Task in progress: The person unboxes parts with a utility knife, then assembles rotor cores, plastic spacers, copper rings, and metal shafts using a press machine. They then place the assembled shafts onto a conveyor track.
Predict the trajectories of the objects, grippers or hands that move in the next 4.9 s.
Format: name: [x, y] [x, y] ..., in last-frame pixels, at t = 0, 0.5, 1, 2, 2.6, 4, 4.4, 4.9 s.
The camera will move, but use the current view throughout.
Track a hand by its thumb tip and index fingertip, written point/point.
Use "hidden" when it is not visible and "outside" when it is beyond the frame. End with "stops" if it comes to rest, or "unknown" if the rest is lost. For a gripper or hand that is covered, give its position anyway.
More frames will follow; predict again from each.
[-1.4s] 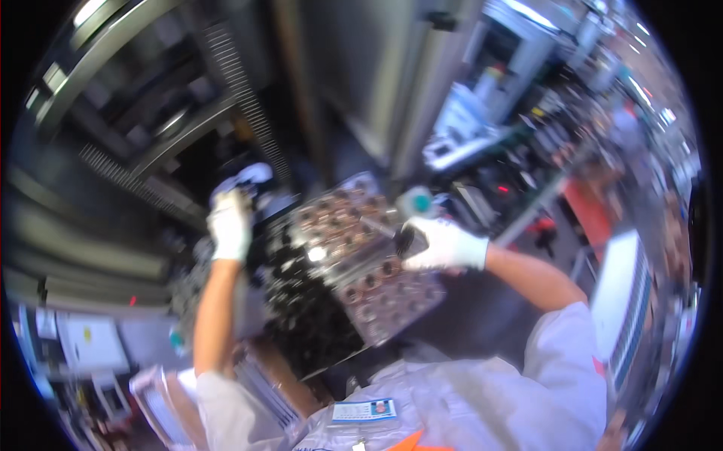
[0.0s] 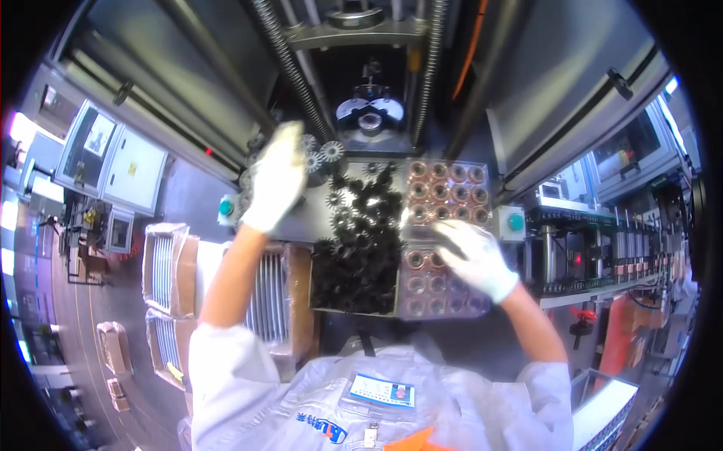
black plastic spacer: hidden hidden [376, 195] [361, 91] hidden hidden hidden hidden
slotted steel rotor core: hidden [247, 232] [246, 229] [303, 136] [356, 72] [355, 99] [355, 99] hidden
black plastic spacer: hidden hidden hidden hidden [385, 190] [360, 81] [357, 88] hidden
metal shaft: hidden hidden hidden hidden hidden [275, 297] [269, 163] [308, 17]
left hand: [296, 154]/[296, 127] [235, 237]/[235, 220] [245, 244]/[241, 230] [304, 153]/[284, 142] [360, 76]/[353, 58] [285, 324]/[284, 319] [289, 181]/[285, 171] [321, 17]/[325, 30]
right hand: [441, 254]/[439, 228] [331, 203]/[331, 198] [371, 204]/[364, 191] [370, 84]/[364, 74] [386, 198]/[381, 185] [369, 77]/[362, 72] [381, 100]/[361, 82] [484, 244]/[480, 234]

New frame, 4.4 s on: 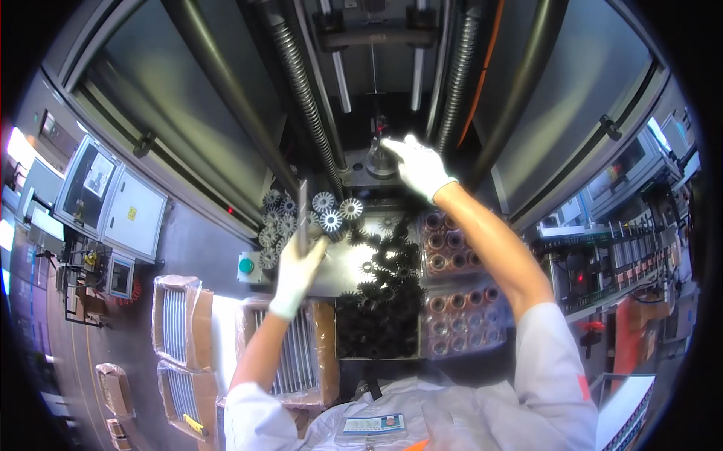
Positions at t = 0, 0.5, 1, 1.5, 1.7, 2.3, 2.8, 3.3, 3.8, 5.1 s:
metal shaft: [303, 220] [338, 77] hidden hidden hidden hidden hidden hidden hidden hidden
left hand: [324, 237]/[317, 227] [351, 77]/[353, 90] [369, 118]/[356, 88] [447, 340]/[444, 322] [506, 380]/[501, 364] outside outside outside outside outside
right hand: [404, 159]/[385, 141] [502, 283]/[496, 274] [543, 250]/[544, 232] [510, 268]/[506, 257] [526, 262]/[516, 246] [397, 421]/[380, 418] outside outside outside outside/[232, 444]

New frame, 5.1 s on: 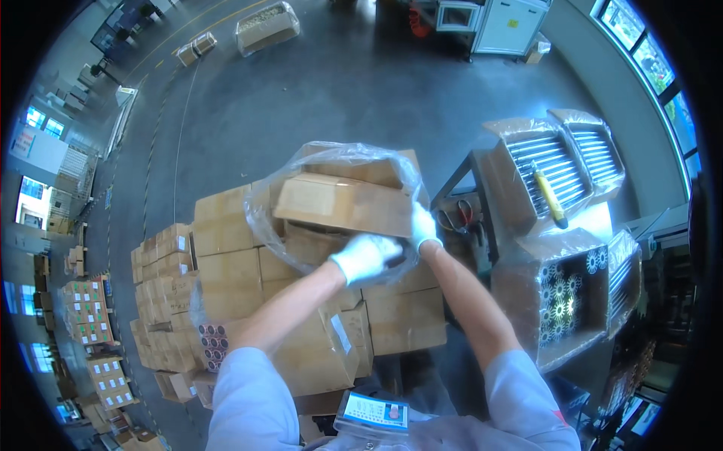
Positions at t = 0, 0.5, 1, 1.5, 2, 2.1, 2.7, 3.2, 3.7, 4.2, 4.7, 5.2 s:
cardboard box with plastic liner: [339, 212] [320, 232] [307, 230] [305, 232] [321, 227] [293, 252] [181, 319] [166, 426] [214, 412] hidden hidden hidden
closed cardboard box with white label: [311, 350] [311, 350] [311, 350] [311, 350] [311, 350] [311, 350] [311, 350] [311, 350] [292, 343] hidden hidden hidden
left hand: [391, 264]/[394, 255] [308, 264]/[313, 230] [315, 276]/[311, 257] [328, 291]/[325, 253] [286, 237]/[289, 230] [267, 251]/[262, 227] [209, 329]/[194, 309] outside/[196, 449] [246, 409]/[240, 407] [531, 365]/[542, 350] [620, 374]/[624, 369] [621, 361]/[625, 360]
right hand: [395, 218]/[409, 208] [388, 228]/[398, 221] [275, 237]/[271, 226] [311, 230]/[313, 220] [393, 239]/[387, 224] [409, 238]/[383, 235] [319, 232]/[272, 251] [229, 338]/[207, 344] [322, 357]/[300, 353] [548, 421]/[552, 410] [578, 425]/[582, 417] [602, 369]/[600, 364]

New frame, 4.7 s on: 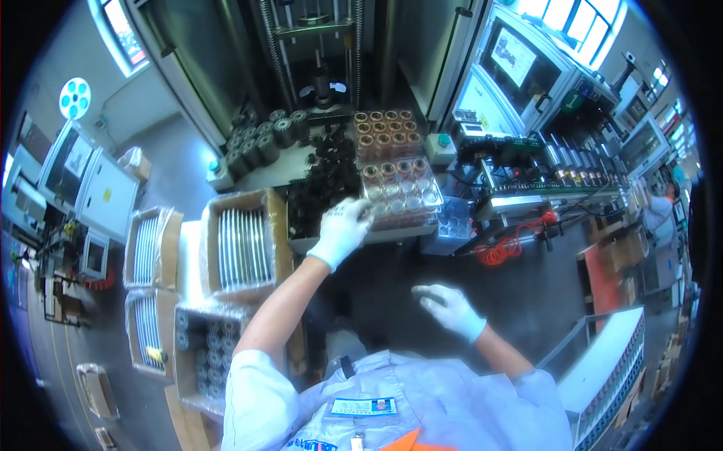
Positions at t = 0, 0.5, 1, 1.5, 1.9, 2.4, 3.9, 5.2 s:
slotted steel rotor core: [322, 86] [322, 86] [322, 86] [322, 86] [328, 86] [351, 107] [537, 157] hidden
copper commutator ring: [371, 173] [378, 167] [377, 169] [320, 145] [265, 177] [300, 110] [315, 109] hidden
left hand: [371, 217]/[368, 206] [379, 186]/[380, 177] [378, 187]/[375, 181] [316, 157]/[317, 159] [265, 190]/[266, 191] [298, 117]/[295, 117] [322, 120]/[316, 113] [269, 163]/[270, 145]
right hand: [423, 301]/[415, 290] [368, 239]/[369, 232] [387, 238]/[381, 237] [372, 173]/[362, 175] [317, 92]/[331, 78] [335, 110]/[338, 106] [528, 165]/[543, 157] [338, 142]/[332, 137]

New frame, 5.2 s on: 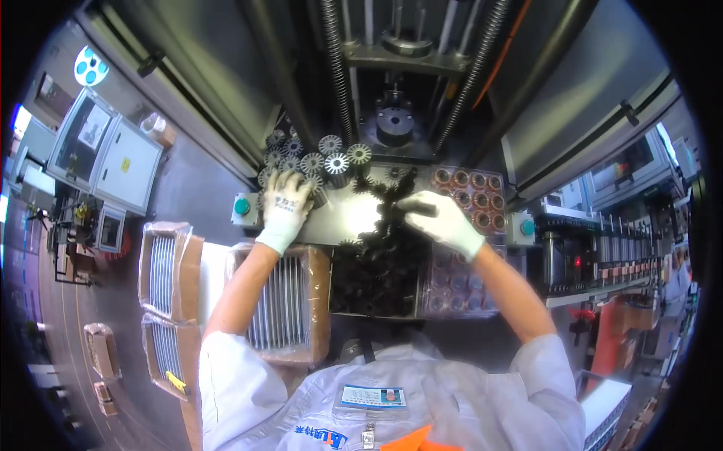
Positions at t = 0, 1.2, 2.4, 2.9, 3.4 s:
black plastic spacer: [395, 210] [405, 104] hidden hidden hidden
slotted steel rotor core: [287, 194] [388, 85] [404, 107] stops
black plastic spacer: hidden hidden [394, 195] [411, 95] [406, 98]
metal shaft: hidden hidden hidden [268, 295] [302, 193]
left hand: [308, 206]/[311, 185] [396, 103]/[384, 86] [277, 278]/[260, 266] [281, 319]/[278, 310] [318, 215]/[310, 200]
right hand: [408, 219]/[400, 206] [409, 167]/[410, 155] [403, 191]/[395, 186] [421, 95]/[418, 85] [424, 105]/[411, 91]

